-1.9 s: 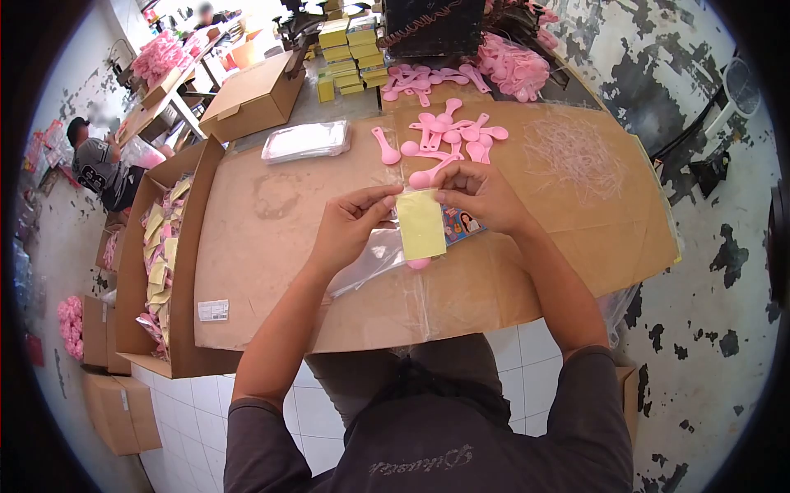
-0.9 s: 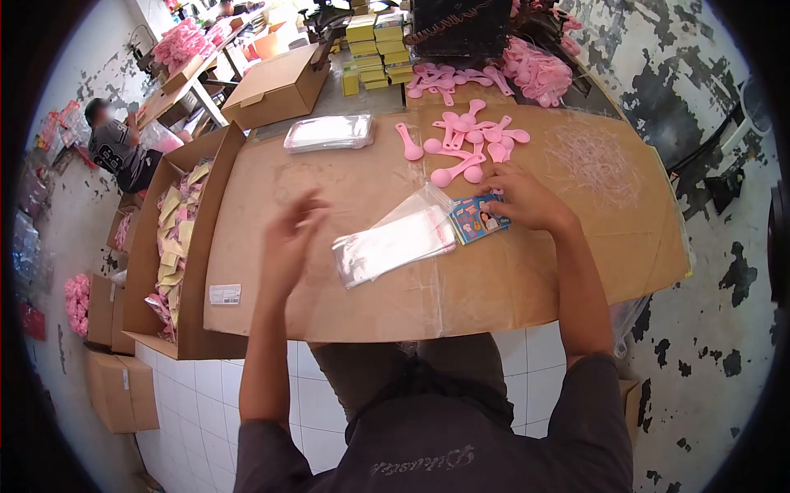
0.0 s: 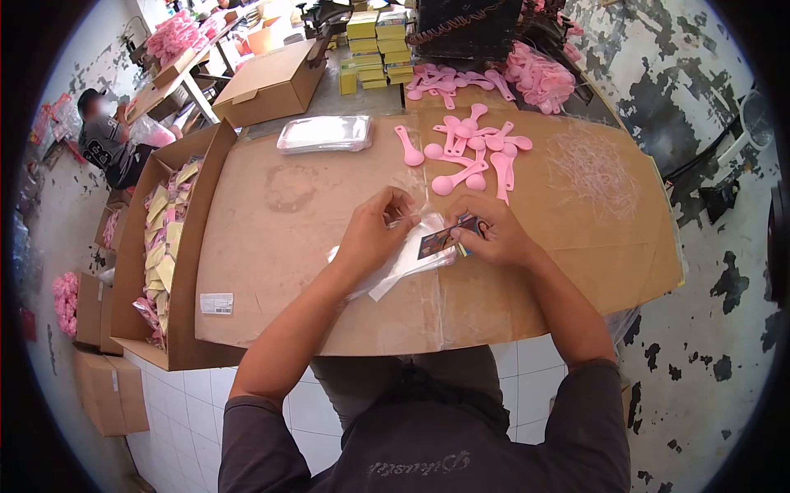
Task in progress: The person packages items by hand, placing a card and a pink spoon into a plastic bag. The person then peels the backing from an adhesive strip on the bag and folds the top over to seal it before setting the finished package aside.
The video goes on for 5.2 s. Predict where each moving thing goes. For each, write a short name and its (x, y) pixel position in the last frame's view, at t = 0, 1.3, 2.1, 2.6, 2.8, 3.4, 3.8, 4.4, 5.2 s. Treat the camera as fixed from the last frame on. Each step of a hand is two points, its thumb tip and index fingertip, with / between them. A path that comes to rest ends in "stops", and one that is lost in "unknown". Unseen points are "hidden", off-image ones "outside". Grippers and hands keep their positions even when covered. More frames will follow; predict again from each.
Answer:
clear plastic bag: (401, 256) (406, 255) (405, 246) (408, 248) (408, 249) (407, 263) (417, 265) (412, 274) (450, 233)
blue picture card with yellow back: (444, 238) (457, 206) (414, 236) (415, 236) (415, 240) (410, 261) (415, 269) (406, 282) (451, 250)
pink plastic spoon: (501, 175) (501, 175) (502, 177) (510, 158) (497, 169) (442, 216) (427, 247) (410, 274) (463, 233)
left hand: (414, 222)/(410, 204) (427, 218)/(427, 197) (418, 211)/(418, 194) (420, 210)/(419, 195) (421, 210)/(422, 195) (428, 223)/(434, 216) (435, 234)/(440, 230) (436, 254)/(448, 247) (462, 246)/(461, 196)
right hand: (458, 234)/(457, 226) (468, 197)/(463, 180) (496, 179)/(505, 175) (508, 170)/(512, 169) (492, 180)/(491, 175) (466, 217)/(463, 206) (460, 236)/(440, 217) (444, 252)/(424, 229) (474, 202)/(466, 190)

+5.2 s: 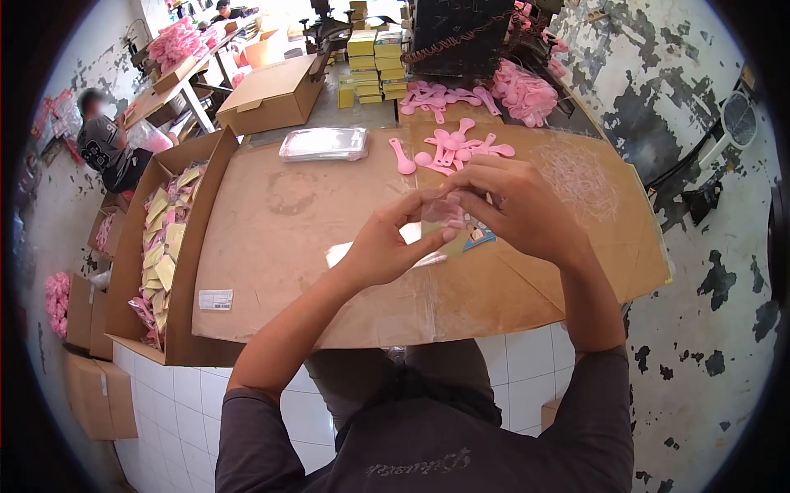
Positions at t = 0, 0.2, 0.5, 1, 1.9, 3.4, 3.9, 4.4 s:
clear plastic bag: (441, 224) (436, 250) (429, 258) (410, 234) (422, 233) (434, 231) (364, 204) hidden
blue picture card with yellow back: (442, 239) (433, 259) (429, 263) (409, 239) (422, 234) (434, 231) (364, 204) hidden
pink plastic spoon: (452, 223) hidden hidden hidden (428, 237) (440, 257) (382, 230) hidden
left hand: (451, 236)/(449, 195) (445, 224)/(449, 201) (438, 232)/(436, 199) (424, 201)/(427, 184) (416, 199)/(420, 193) (414, 209)/(414, 198) (350, 205)/(350, 199) (257, 201)/(249, 182)
right hand: (461, 196)/(454, 186) (460, 199)/(460, 185) (447, 205)/(447, 190) (551, 191)/(547, 195) (437, 208)/(431, 201) (454, 222)/(446, 198) (507, 198)/(496, 199) (580, 179)/(577, 155)

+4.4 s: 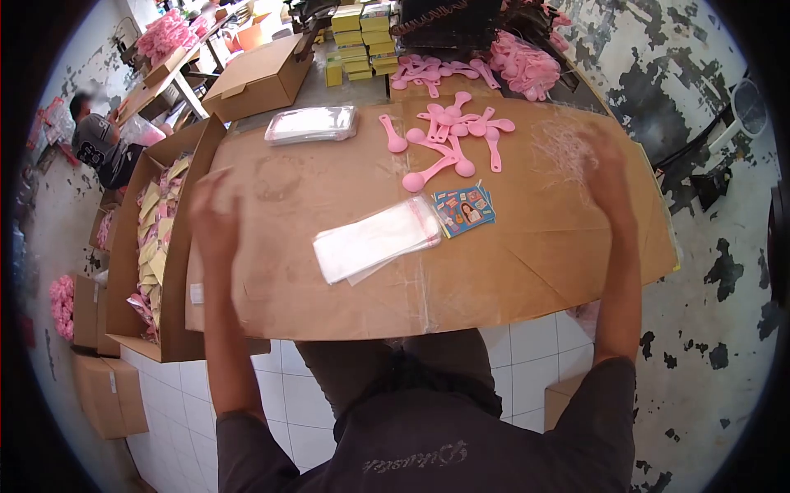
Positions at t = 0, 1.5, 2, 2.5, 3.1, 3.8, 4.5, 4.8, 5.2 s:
clear plastic bag: hidden (386, 231) (395, 246) (397, 242) (401, 235) (398, 235) (407, 243) (408, 250) (443, 204)
blue picture card with yellow back: (464, 210) (449, 170) (431, 204) (416, 216) (406, 219) (404, 222) (407, 241) (401, 253) (439, 216)
pink plastic spoon: (427, 174) (427, 174) (427, 174) (427, 174) (445, 166) (449, 179) (411, 226) (398, 249) (425, 196)
left hand: (238, 191)/(228, 171) (398, 190)/(396, 171) (417, 208)/(417, 185) (413, 205)/(411, 180) (405, 198)/(407, 185) (412, 205)/(414, 189) (417, 214)/(424, 204) (418, 215)/(429, 201) (422, 220)/(432, 178)
right hand: (586, 157)/(583, 131) (462, 168)/(457, 155) (437, 194)/(428, 178) (432, 201)/(423, 183) (474, 162)/(464, 160) (476, 169)/(468, 169) (447, 194)/(410, 171) (439, 209)/(433, 208) (445, 174)/(445, 163)

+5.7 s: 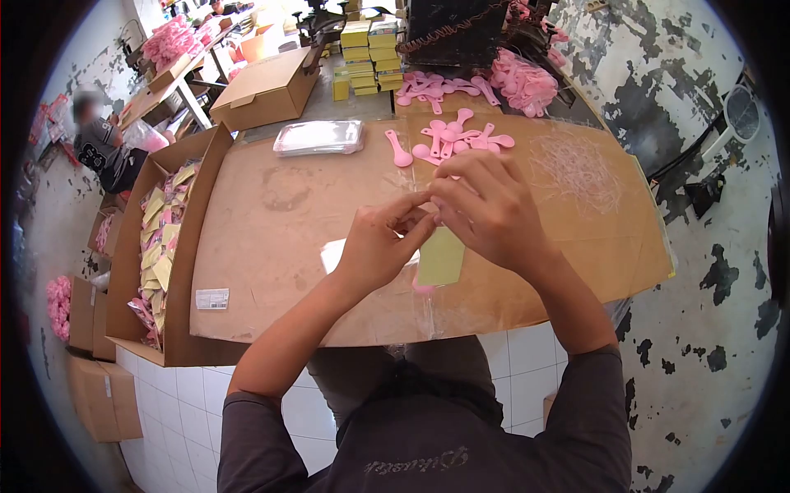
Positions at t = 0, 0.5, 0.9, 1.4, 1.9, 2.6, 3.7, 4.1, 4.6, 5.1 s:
clear plastic bag: (439, 253) (429, 244) (426, 243) (428, 233) (436, 234) (436, 239) hidden hidden hidden hidden
blue picture card with yellow back: (441, 256) (430, 243) (426, 242) (429, 232) (437, 233) (437, 236) hidden hidden hidden hidden
pink plastic spoon: (426, 282) (422, 274) (420, 271) (425, 257) (436, 253) (438, 258) hidden hidden hidden hidden
blue picture card with yellow back: (467, 216) (467, 216) (467, 216) hidden hidden hidden (469, 218) (466, 205) (463, 196) (460, 194)
left hand: (434, 221)/(432, 197) (418, 206)/(425, 194) (414, 208)/(416, 195) (409, 200)/(410, 188) (417, 210)/(420, 202) (415, 214)/(420, 206) (337, 210)/(334, 190) (418, 209)/(407, 205) (416, 209)/(413, 193) (423, 216)/(420, 195)
right hand: (446, 205)/(447, 193) (542, 191)/(539, 199) (588, 170)/(587, 148) (437, 214)/(428, 199) (449, 206)/(442, 200) (452, 212)/(444, 205) (477, 217)/(471, 198) (473, 198)/(472, 187) (472, 188)/(471, 179) (468, 187)/(467, 180)

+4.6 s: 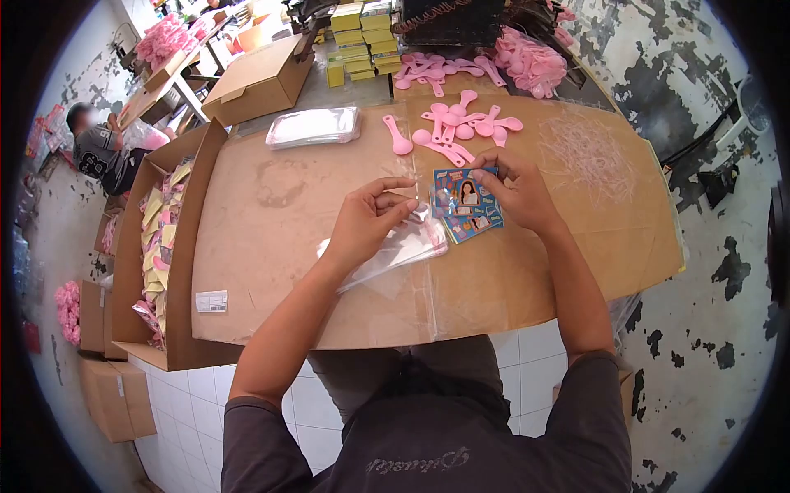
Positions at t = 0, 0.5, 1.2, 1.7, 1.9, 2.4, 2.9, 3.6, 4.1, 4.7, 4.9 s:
clear plastic bag: (395, 240) (397, 253) (401, 262) (400, 261) (400, 249) (407, 239) (411, 238) (417, 244) (419, 260) (437, 235) (432, 249)
blue picture card with yellow back: (465, 190) (460, 189) (448, 213) (433, 219) (416, 223) (410, 233) (409, 237) (414, 252) (416, 267) (439, 252) (433, 258)
pink plastic spoon: (500, 138) (500, 138) (500, 138) (500, 138) (500, 138) (499, 155) (465, 182) (415, 242) (404, 267) (432, 236) (426, 228)
left hand: (415, 203)/(413, 185) (423, 210)/(419, 187) (428, 225)/(427, 188) (423, 213)/(420, 177) (419, 207)/(411, 174) (422, 212)/(420, 183) (419, 211)/(423, 190) (426, 223)/(435, 209) (422, 233)/(442, 217) (445, 231)/(439, 177) (436, 219)/(437, 181)
right hand: (477, 178)/(475, 168) (472, 177)/(470, 169) (453, 207)/(449, 197) (443, 199)/(440, 179) (443, 215)/(440, 200) (480, 157)/(479, 148) (504, 167)/(491, 164) (451, 201)/(418, 178) (450, 225)/(445, 215) (453, 197)/(446, 176) (466, 162)/(474, 141)

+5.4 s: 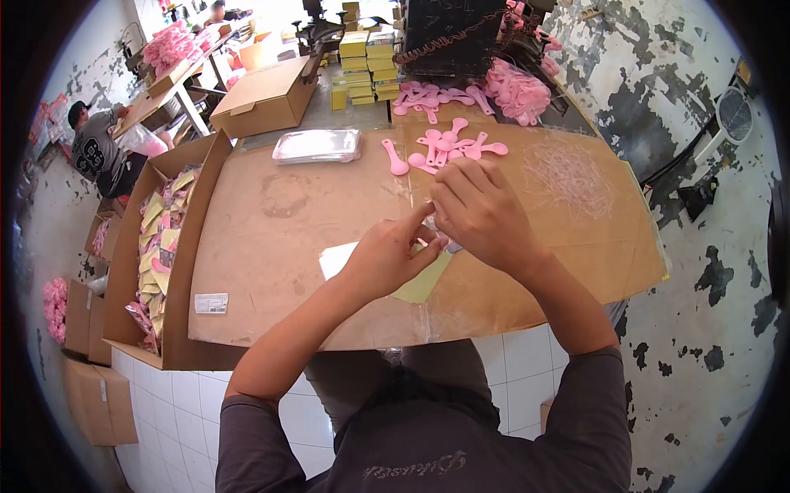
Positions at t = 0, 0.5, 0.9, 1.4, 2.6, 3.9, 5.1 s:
clear plastic bag: (422, 271) (418, 243) (417, 245) (427, 243) (432, 247) hidden hidden
blue picture card with yellow back: (421, 279) (416, 249) (417, 252) (427, 248) (432, 250) hidden hidden
left hand: (439, 246)/(435, 204) (415, 210)/(421, 215) (412, 211)/(416, 205) (412, 214)/(415, 209) (410, 222)/(413, 214) (368, 231)/(368, 210) (392, 210)/(388, 192)
right hand: (446, 201)/(444, 192) (579, 169)/(572, 168) (516, 186)/(514, 166) (437, 219)/(429, 207) (444, 223)/(435, 209) (457, 215)/(457, 198) (451, 198)/(450, 192)

